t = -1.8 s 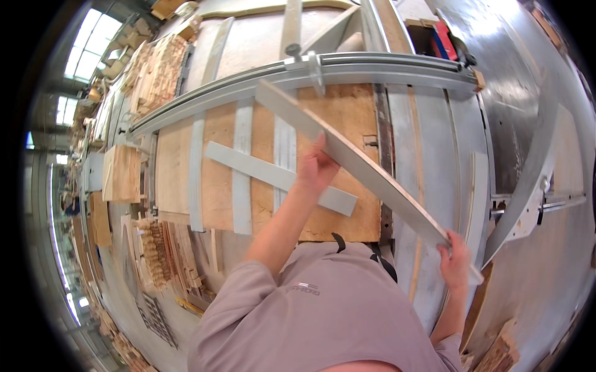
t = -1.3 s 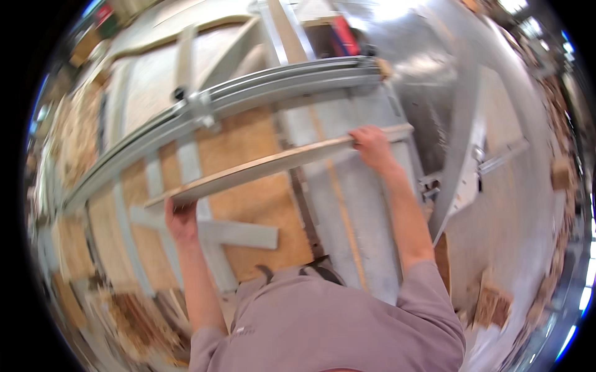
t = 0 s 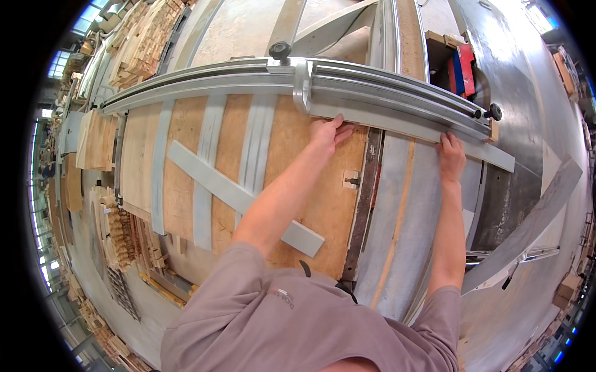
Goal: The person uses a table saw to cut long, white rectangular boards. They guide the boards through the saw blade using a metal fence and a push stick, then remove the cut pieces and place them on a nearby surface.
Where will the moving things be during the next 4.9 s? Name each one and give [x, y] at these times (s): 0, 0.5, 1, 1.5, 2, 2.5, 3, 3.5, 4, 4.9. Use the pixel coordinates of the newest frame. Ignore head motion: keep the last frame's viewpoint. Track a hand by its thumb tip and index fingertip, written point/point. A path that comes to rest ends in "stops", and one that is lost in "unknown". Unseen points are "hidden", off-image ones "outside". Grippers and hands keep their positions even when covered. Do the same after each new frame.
long white board with raw wood edge: [414, 126] [419, 127] [427, 131] [425, 130] [410, 123] [410, 123] [402, 124] [351, 178] [244, 196] [242, 203]
white board with handwritten markings: [237, 195] [237, 195] [237, 195] [237, 195] [237, 195] [237, 195] [237, 195] [237, 195] [242, 194] [251, 193]
left hand: [340, 114]/[342, 116] [379, 128]/[374, 100] [396, 127]/[406, 89] [400, 127]/[408, 90] [399, 125]/[406, 88] [402, 126]/[408, 90] [328, 115]/[326, 116] [255, 170]/[258, 174] [181, 163]/[175, 156] [173, 150]/[174, 143]
right hand: [440, 145]/[444, 134] [434, 142]/[437, 136] [426, 142]/[431, 136] [430, 140]/[435, 132] [432, 136]/[435, 131] [433, 140]/[437, 132] [442, 148]/[442, 136] [464, 186]/[475, 183] [348, 243]/[360, 237] [313, 257]/[325, 254]

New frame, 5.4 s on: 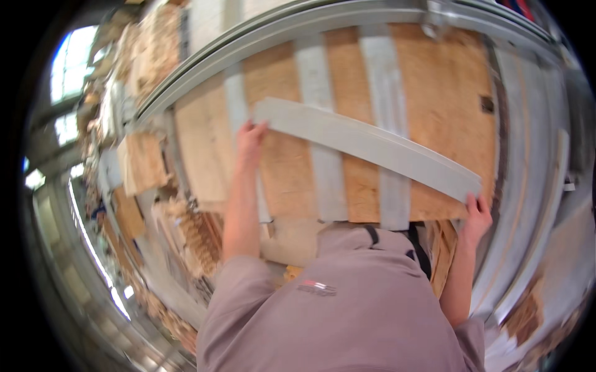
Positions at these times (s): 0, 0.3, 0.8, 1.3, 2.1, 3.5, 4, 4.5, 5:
long white board with raw wood edge: [371, 147] [363, 150] [356, 163] [333, 160] [352, 155] [345, 166] [345, 176] stops
white board with handwritten markings: [372, 131] [361, 133] [355, 148] [332, 149] [352, 145] [341, 153] [340, 164] stops
left hand: [264, 122]/[261, 117] [266, 137]/[258, 125] [266, 157]/[259, 134] [250, 163]/[241, 149] [238, 167]/[231, 156] [227, 172]/[225, 165] stops
right hand: [469, 195]/[473, 191] [475, 192]/[479, 185] [487, 193]/[492, 184] [474, 166]/[472, 159] [450, 159]/[456, 149] [396, 162]/[399, 149] stops

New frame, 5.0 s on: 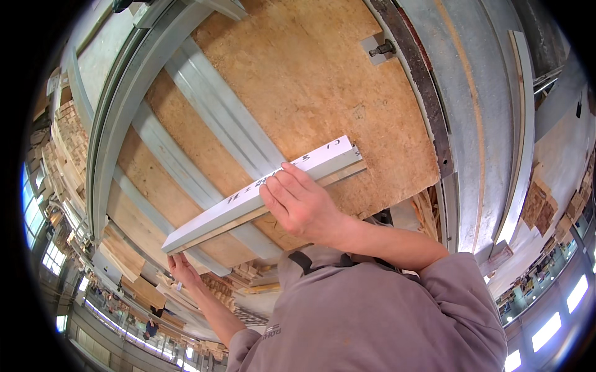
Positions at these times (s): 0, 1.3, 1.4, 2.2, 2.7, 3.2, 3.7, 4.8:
long white board with raw wood edge: [263, 211] [340, 46] [339, 43] outside outside stops
white board with handwritten markings: [253, 198] [231, 204] stops
left hand: [173, 253]/[170, 246] [206, 180]/[205, 171] [211, 162]/[212, 153] outside/[283, 2] [265, 6]/[261, 14] [267, 5]/[262, 13] [277, 5]/[274, 12] outside
right hand: [277, 203]/[269, 188] [403, 21]/outside [408, 18]/outside outside outside stops

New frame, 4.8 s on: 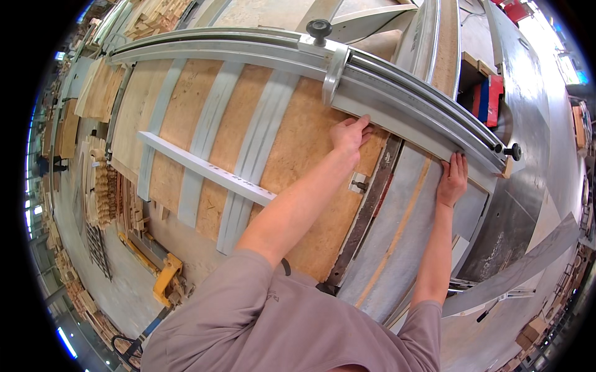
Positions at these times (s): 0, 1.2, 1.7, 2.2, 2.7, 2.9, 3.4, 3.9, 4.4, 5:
long white board with raw wood edge: [421, 134] [427, 139] [430, 139] [428, 138] [427, 139] [420, 134] [415, 200] [289, 170] [109, 128] [148, 124]
long white board: [458, 251] [458, 251] [458, 251] [458, 251] [458, 251] [458, 251] [412, 312] [408, 336] [215, 233] [235, 280]
sliding saw table with metal fence: [293, 158] [298, 155] [296, 152] [300, 150] [297, 151] [297, 172] stops
left hand: [368, 116]/[361, 119] [414, 138]/[434, 104] [409, 134]/[427, 99] [411, 132]/[428, 99] [391, 126]/[417, 115] [385, 123]/[400, 116] [356, 214]/[363, 190] [256, 230]/[265, 178] [120, 208]/[107, 189] [130, 193]/[122, 177]
right hand: [446, 161]/[454, 153] [441, 161]/[452, 153] [435, 157]/[446, 149] [434, 154]/[445, 146] [437, 164]/[449, 155] [438, 223]/[451, 214] [397, 310]/[414, 314] [381, 338]/[408, 323] [230, 240]/[227, 214] [231, 270]/[229, 250]

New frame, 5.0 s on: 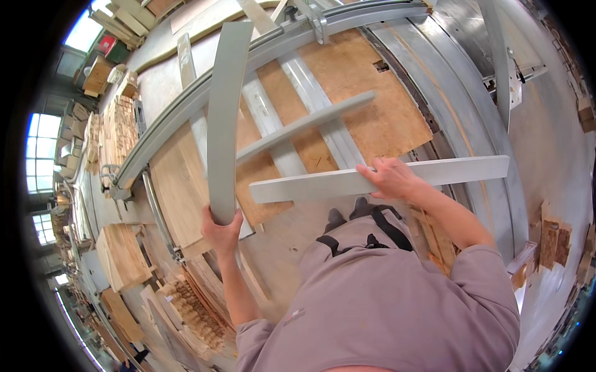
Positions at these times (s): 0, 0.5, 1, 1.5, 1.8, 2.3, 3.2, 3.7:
long white board with raw wood edge: [223, 126] [308, 116] [326, 113] [324, 135] [313, 137] [309, 134] [432, 113] [532, 332]
white board with handwritten markings: [300, 126] [300, 126] [300, 126] [312, 116] [305, 115] [304, 111] [394, 115] [518, 323]
long white board: [386, 177] [409, 209] [464, 221] [492, 181] [488, 175] [488, 175] [455, 207] [489, 331]
left hand: [236, 210]/[217, 203] [260, 179]/[252, 159] [274, 161]/[273, 141] [265, 168]/[265, 149] [260, 172]/[259, 150] [264, 172]/[263, 150] [340, 177]/[350, 160] [478, 349]/[487, 341]
right hand: [374, 191]/[360, 167] [393, 217]/[396, 195] [453, 244]/[473, 228] [478, 165]/[488, 157] [421, 187]/[416, 187] [404, 183]/[401, 181] [447, 230]/[443, 226] [467, 341]/[480, 325]

